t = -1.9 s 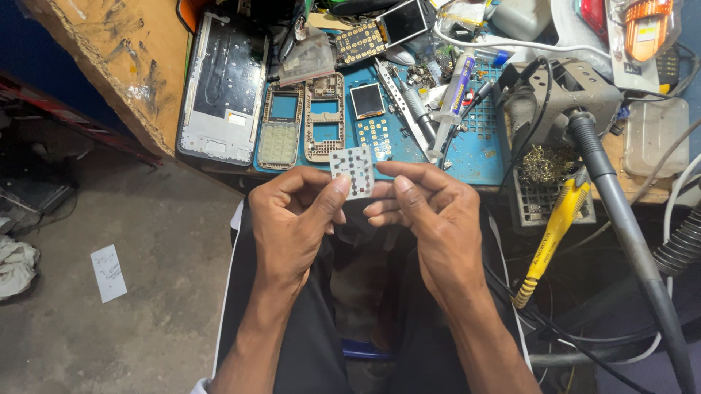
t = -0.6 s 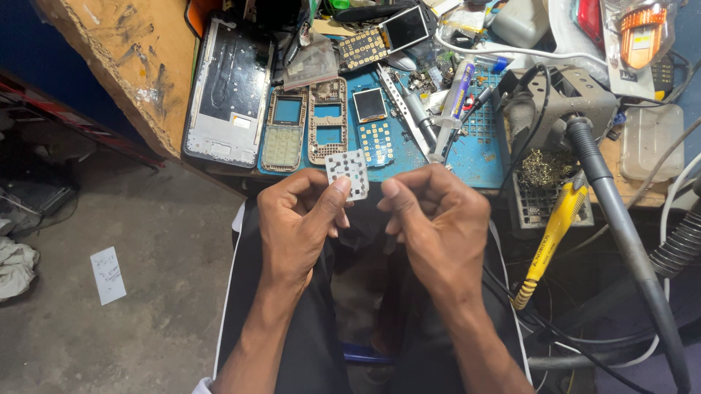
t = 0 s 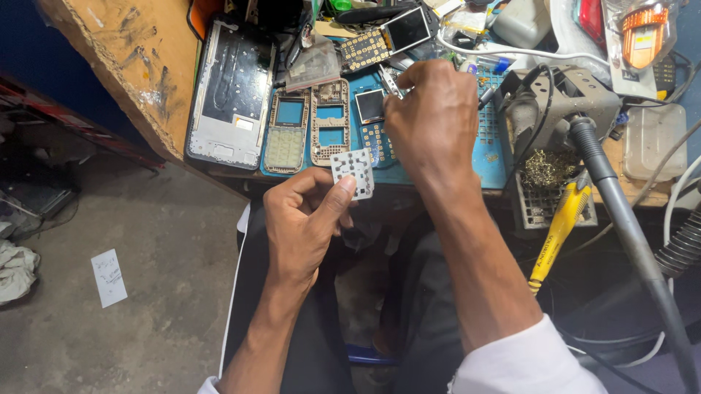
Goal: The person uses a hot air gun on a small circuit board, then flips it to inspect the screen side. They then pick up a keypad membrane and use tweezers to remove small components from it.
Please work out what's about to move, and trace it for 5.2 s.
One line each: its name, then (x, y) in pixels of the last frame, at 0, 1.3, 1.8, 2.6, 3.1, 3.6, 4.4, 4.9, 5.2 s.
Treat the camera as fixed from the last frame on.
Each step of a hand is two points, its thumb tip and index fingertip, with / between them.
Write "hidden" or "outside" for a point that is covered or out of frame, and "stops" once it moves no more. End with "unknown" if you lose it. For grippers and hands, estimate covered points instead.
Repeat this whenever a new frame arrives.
white keypad membrane with dark dots: (353, 174) (353, 173) (353, 159) (362, 132) (372, 139) (380, 158) (374, 168) stops
long metal tweezers: (393, 88) (394, 54) (440, 28) (462, 119) (452, 180) (437, 194) (429, 192) stops
phone board with large screen and dark gold keypad: (384, 41) (391, 32) (384, 76) stops
left hand: (353, 181)/(351, 193) (353, 180)/(351, 194) (352, 168)/(352, 179) (357, 139)/(361, 151) (363, 139)/(368, 158) (369, 159)/(376, 175) (369, 168)/(368, 179) stops
right hand: (392, 96)/(403, 79) (407, 67)/(408, 69) (442, 36)/(454, 32) (438, 122)/(429, 132) (426, 168)/(426, 175) (399, 182)/(398, 175) (398, 188)/(391, 183) (387, 188)/(387, 188) (396, 186)/(391, 187)

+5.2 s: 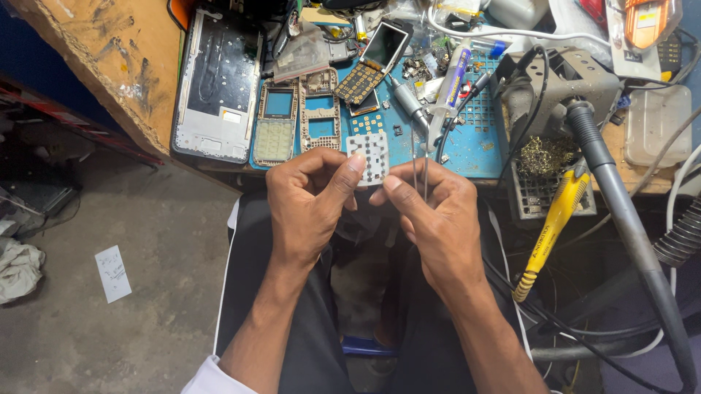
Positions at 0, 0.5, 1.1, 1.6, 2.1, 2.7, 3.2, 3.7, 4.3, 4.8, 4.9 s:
white keypad membrane with dark dots: (368, 160) (373, 162) (362, 168) (369, 166) (378, 165) (368, 182) (373, 173) (332, 171) (343, 173) (338, 173) (334, 172)
long metal tweezers: (421, 184) (422, 184) (409, 156) (434, 172) (438, 193) (436, 182) (434, 189) (412, 187) (430, 189) (412, 195) (407, 196)
silver precision screwdriver: (409, 104) (409, 104) (409, 104) (409, 104) (409, 104) (409, 104) (409, 104) (409, 104) (408, 106) (401, 115) (398, 114)
left hand: (361, 160)/(362, 172) (363, 160)/(365, 165) (353, 158)/(355, 158) (357, 163)/(361, 156) (353, 161)/(357, 133) (357, 186)/(357, 185) (380, 184)/(376, 170) (340, 159)/(341, 163) (353, 164)/(350, 167) (347, 163)/(346, 165) (343, 162)/(342, 164)
right hand: (390, 180)/(386, 180) (387, 181)/(387, 177) (412, 165)/(383, 169) (409, 167)/(395, 166) (396, 182)/(409, 162) (399, 175)/(406, 154) (397, 176)/(405, 176) (384, 182)/(377, 173) (404, 186)/(423, 138) (389, 199)/(403, 145) (383, 203)/(394, 148)

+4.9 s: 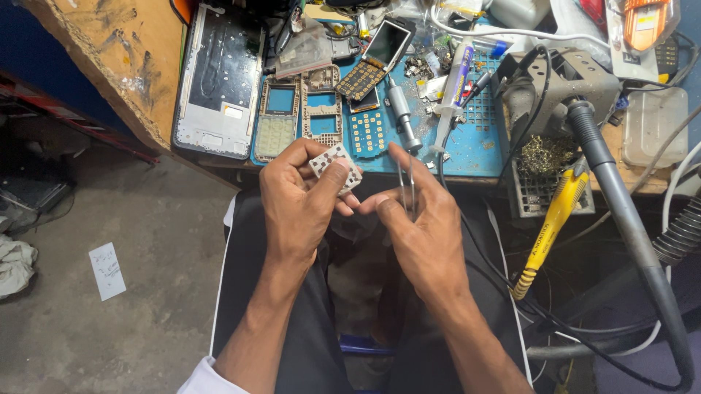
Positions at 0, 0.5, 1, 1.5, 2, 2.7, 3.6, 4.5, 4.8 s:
white keypad membrane with dark dots: (335, 170) (337, 169) (342, 170) (345, 171) stops
long metal tweezers: (409, 195) (406, 194) (427, 194) (429, 181) (409, 128) (429, 130) (414, 60) (405, 205) (403, 204)
silver precision screwdriver: (401, 112) (399, 112) (404, 110) (401, 105) (401, 105) (412, 100) (435, 33) (414, 63) (414, 63)
left hand: (345, 160)/(343, 162) (347, 159)/(343, 165) (352, 161)/(348, 167) (354, 161)/(348, 169) stops
right hand: (385, 202)/(395, 146) (383, 202)/(396, 145) (411, 194)/(423, 150) (414, 173)/(413, 152) (409, 144)/(413, 121) (398, 140)/(410, 127) (407, 87)/(413, 66) (399, 206)/(401, 155) (395, 206)/(413, 150)

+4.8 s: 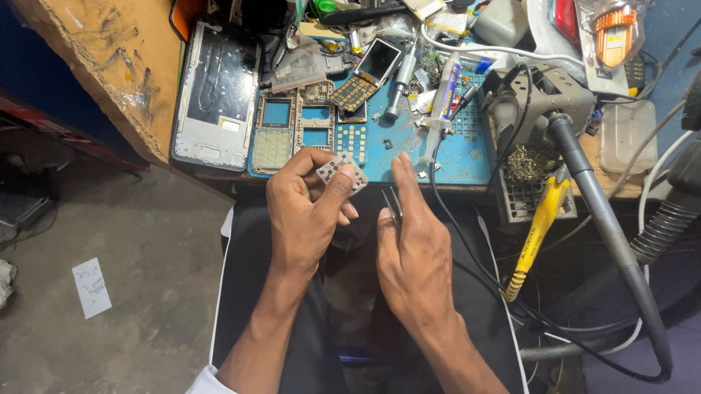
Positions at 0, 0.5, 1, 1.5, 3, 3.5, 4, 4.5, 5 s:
white keypad membrane with dark dots: (342, 175) (344, 175) (344, 175) (350, 177) (369, 178) (366, 177) (369, 182) stops
long metal tweezers: (394, 209) (432, 194) (403, 183) (412, 199) (419, 209) (485, 202) (474, 216) (459, 226) (456, 231)
syringe with purple label: (441, 105) (461, 105) stops
left hand: (351, 167)/(347, 169) (352, 167)/(348, 168) (353, 168)/(349, 169) (359, 170)/(354, 169) (376, 171)/(378, 168) (372, 167)/(376, 165) (375, 174)/(382, 174) (374, 172)/(381, 174) (370, 168)/(378, 175)
right hand: (387, 212)/(403, 158) (420, 199)/(442, 144) (396, 192)/(406, 123) (400, 204)/(408, 146) (426, 202)/(417, 167) (429, 189)/(412, 168) (415, 189)/(427, 177) (399, 195)/(418, 181) (400, 197)/(414, 185)

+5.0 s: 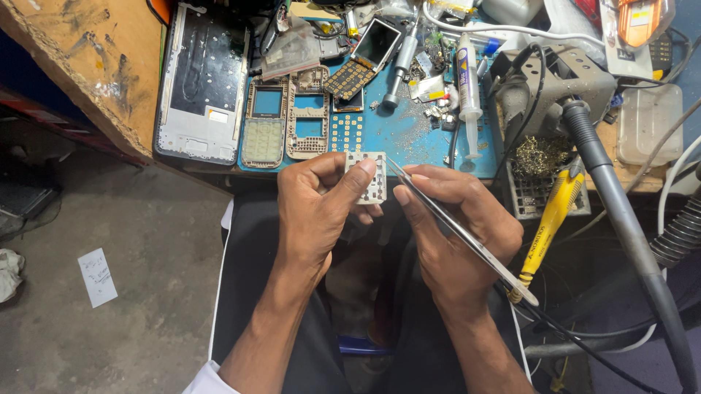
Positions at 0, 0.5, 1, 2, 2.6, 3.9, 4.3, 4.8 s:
long metal tweezers: (462, 232) (478, 221) (478, 216) (481, 213) (476, 219) (465, 232) stops
right hand: (401, 194)/(417, 181) (416, 183)/(430, 175) (414, 185)/(427, 172) (416, 181)/(426, 172) (410, 188)/(423, 175) (399, 197)/(414, 182) (397, 194)/(410, 181) (395, 193)/(410, 178)

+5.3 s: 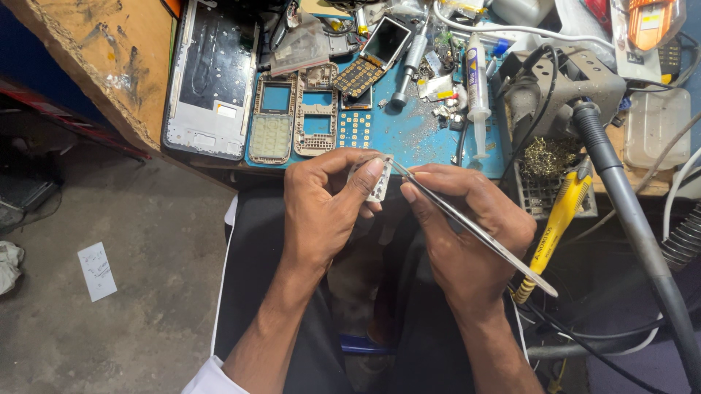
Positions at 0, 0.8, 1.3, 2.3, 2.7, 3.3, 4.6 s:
long metal tweezers: (473, 228) (486, 220) (489, 214) (488, 215) (473, 230) (464, 240) (486, 225)
right hand: (408, 188)/(422, 175) (415, 184)/(428, 171) (419, 182)/(432, 170) (417, 184)/(430, 174) (405, 193)/(420, 178) (401, 188)/(418, 177) (422, 182)/(439, 170)

